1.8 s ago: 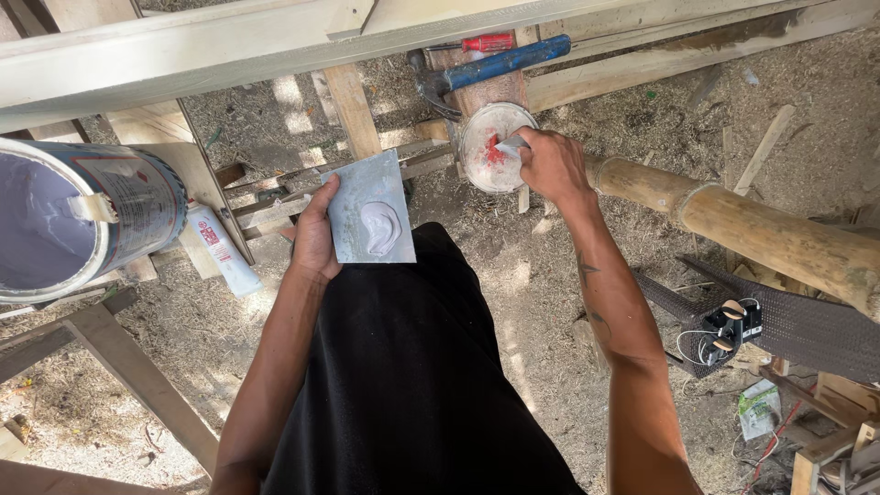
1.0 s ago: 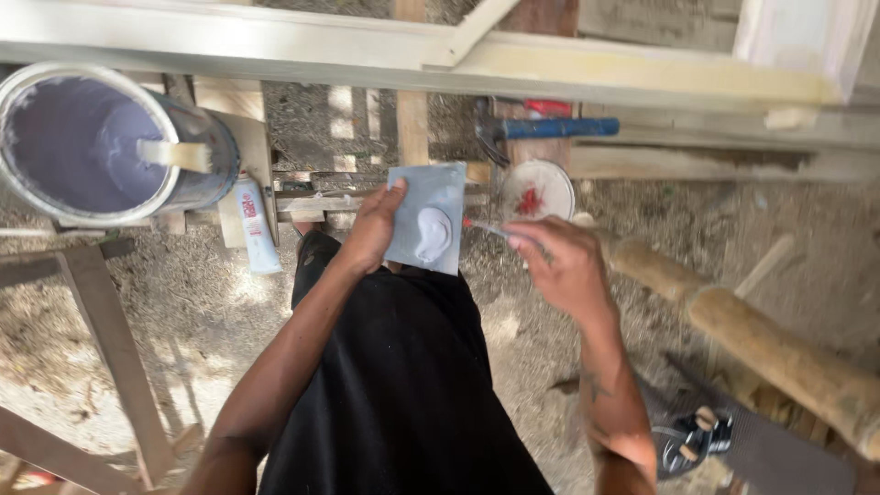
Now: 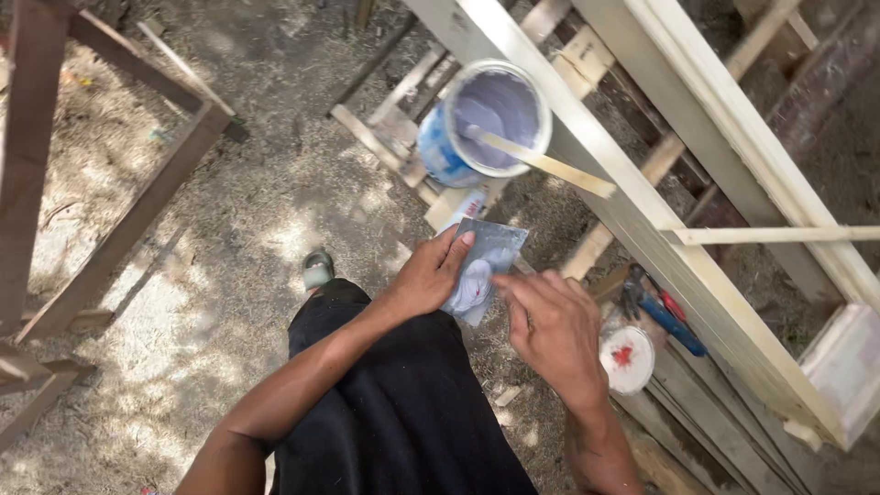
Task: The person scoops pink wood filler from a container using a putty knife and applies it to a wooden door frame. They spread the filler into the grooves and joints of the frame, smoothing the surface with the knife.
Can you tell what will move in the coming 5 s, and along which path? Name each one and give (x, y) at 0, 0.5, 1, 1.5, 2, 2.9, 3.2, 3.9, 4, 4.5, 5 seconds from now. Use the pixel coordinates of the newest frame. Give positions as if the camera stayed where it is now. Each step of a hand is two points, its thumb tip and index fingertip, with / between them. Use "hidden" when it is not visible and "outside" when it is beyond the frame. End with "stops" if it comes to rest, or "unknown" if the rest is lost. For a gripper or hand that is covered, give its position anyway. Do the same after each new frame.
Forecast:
large metal mixing plate with filler: (481, 267) (200, 167) outside outside outside outside outside outside outside outside outside
small metal putty scraper: (498, 282) (211, 174) outside outside outside outside outside outside outside outside outside
left hand: (472, 236)/(474, 243) (160, 130)/(201, 138) outside outside outside outside outside outside outside outside outside
right hand: (508, 295)/(497, 277) (220, 177)/(207, 164) outside outside outside outside outside outside outside outside outside

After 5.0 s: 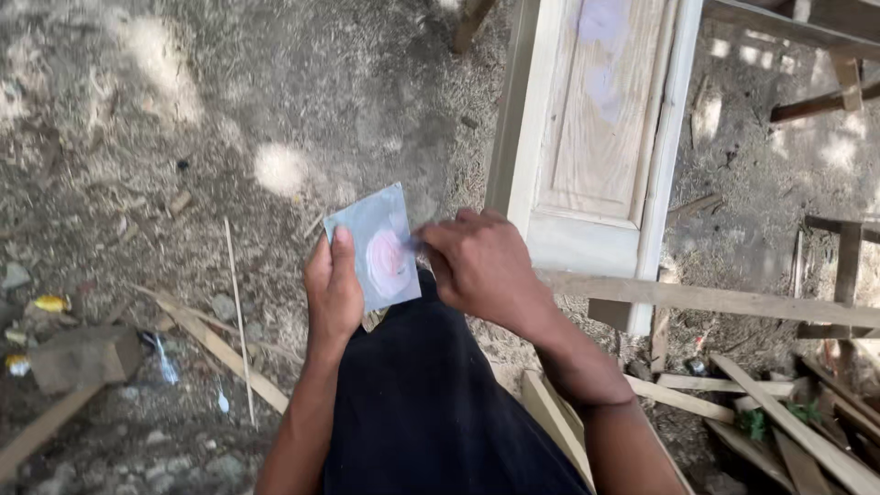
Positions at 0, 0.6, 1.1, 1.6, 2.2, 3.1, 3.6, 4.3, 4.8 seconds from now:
large metal mixing plate with filler: (375, 247) (315, 114) outside outside outside outside outside outside outside
small metal putty scraper: (414, 243) (332, 76) outside outside outside outside outside outside outside
left hand: (344, 240)/(363, 246) (282, 76)/(307, 97) outside outside outside outside outside outside outside
right hand: (430, 255)/(421, 245) (344, 91)/(337, 76) outside outside outside outside outside outside outside

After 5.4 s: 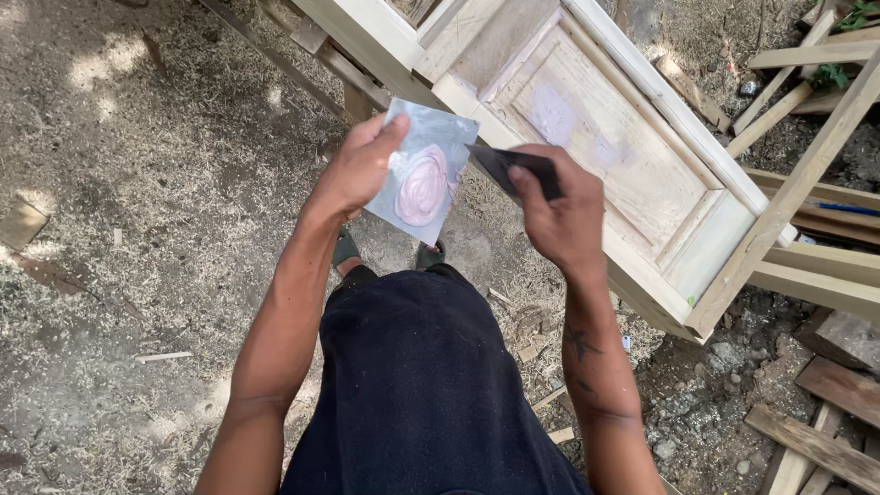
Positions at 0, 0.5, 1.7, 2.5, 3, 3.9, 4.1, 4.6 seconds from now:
large metal mixing plate with filler: (422, 170) (432, 185) (419, 104) (415, 144) (419, 161) (403, 171) (414, 161) (401, 152)
small metal putty scraper: (513, 172) (471, 185) (459, 181) (503, 149) (492, 156) (509, 183) (474, 211) (440, 208)
left hand: (407, 112)/(427, 115) (432, 124)/(427, 138) (367, 106)/(401, 86) (367, 104)/(397, 99) (385, 120)/(407, 138) (374, 140)/(395, 152) (373, 138)/(398, 135) (355, 138)/(386, 130)
right hand: (515, 170)/(518, 155) (469, 177)/(471, 165) (460, 200)/(446, 197) (509, 152)/(517, 130) (498, 153)/(500, 139) (509, 180)/(512, 165) (466, 210)/(463, 203) (455, 224)/(428, 215)

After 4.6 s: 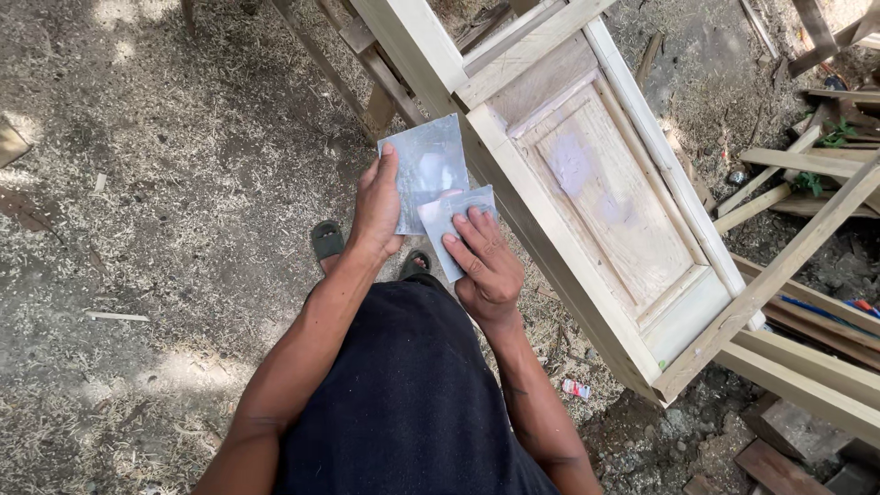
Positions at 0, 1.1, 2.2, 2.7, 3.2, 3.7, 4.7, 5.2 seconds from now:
large metal mixing plate with filler: (426, 168) (466, 161) (557, 71) (563, 43) (568, 26) (560, 49) (558, 43) (564, 38)
small metal putty scraper: (457, 230) (518, 222) (622, 207) (649, 185) (620, 213) (621, 205) (671, 176) (680, 163)
left hand: (387, 145)/(416, 144) (443, 128)/(460, 140) (562, 23)/(553, 39) outside/(566, 15) outside outside/(567, 20) outside/(568, 17) outside/(576, 15)
right hand: (467, 249)/(445, 234) (514, 245)/(504, 219) (632, 213)/(630, 218) (675, 191)/(661, 204) (626, 226)/(627, 231) (629, 214)/(627, 223) (693, 180)/(667, 176) (691, 163)/(669, 168)

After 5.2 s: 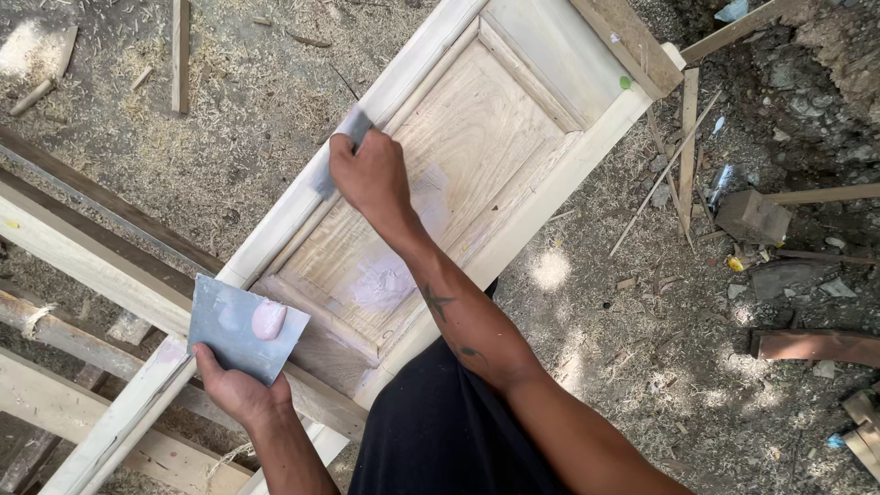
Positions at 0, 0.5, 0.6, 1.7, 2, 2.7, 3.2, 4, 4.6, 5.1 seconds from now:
large metal mixing plate with filler: (243, 329) (255, 359) (274, 357) (488, 386) (602, 329) outside outside outside (254, 83) (193, 116)
small metal putty scraper: (344, 144) (380, 249) (390, 233) (569, 345) (676, 258) outside outside hidden hidden hidden
left hand: (193, 352)/(207, 319) (207, 391)/(211, 355) (228, 386)/(232, 351) (506, 429)/(464, 387) (620, 374)/(565, 342) outside outside outside (255, 105)/(242, 92) (233, 137)/(207, 152)
right hand: (342, 135)/(353, 152) (396, 240)/(387, 235) (403, 235)/(397, 226) (597, 353)/(581, 359) (683, 260)/(685, 275) outside outside outside unknown

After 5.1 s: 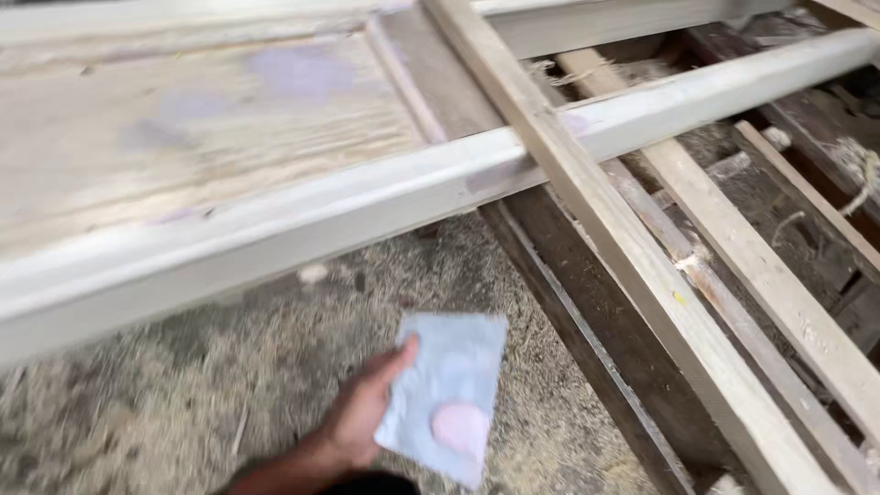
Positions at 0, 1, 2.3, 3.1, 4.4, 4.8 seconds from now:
large metal mixing plate with filler: (444, 395) outside outside outside outside outside
small metal putty scraper: hidden (279, 116) (265, 198) (217, 182) (245, 174) (272, 185)
left hand: (408, 345)/(453, 350) outside outside outside outside outside
right hand: (601, 483)/(593, 460) (325, 106)/(274, 96) (300, 197)/(244, 210) (255, 155)/(221, 163) (282, 143)/(255, 153) (315, 152)/(270, 172)

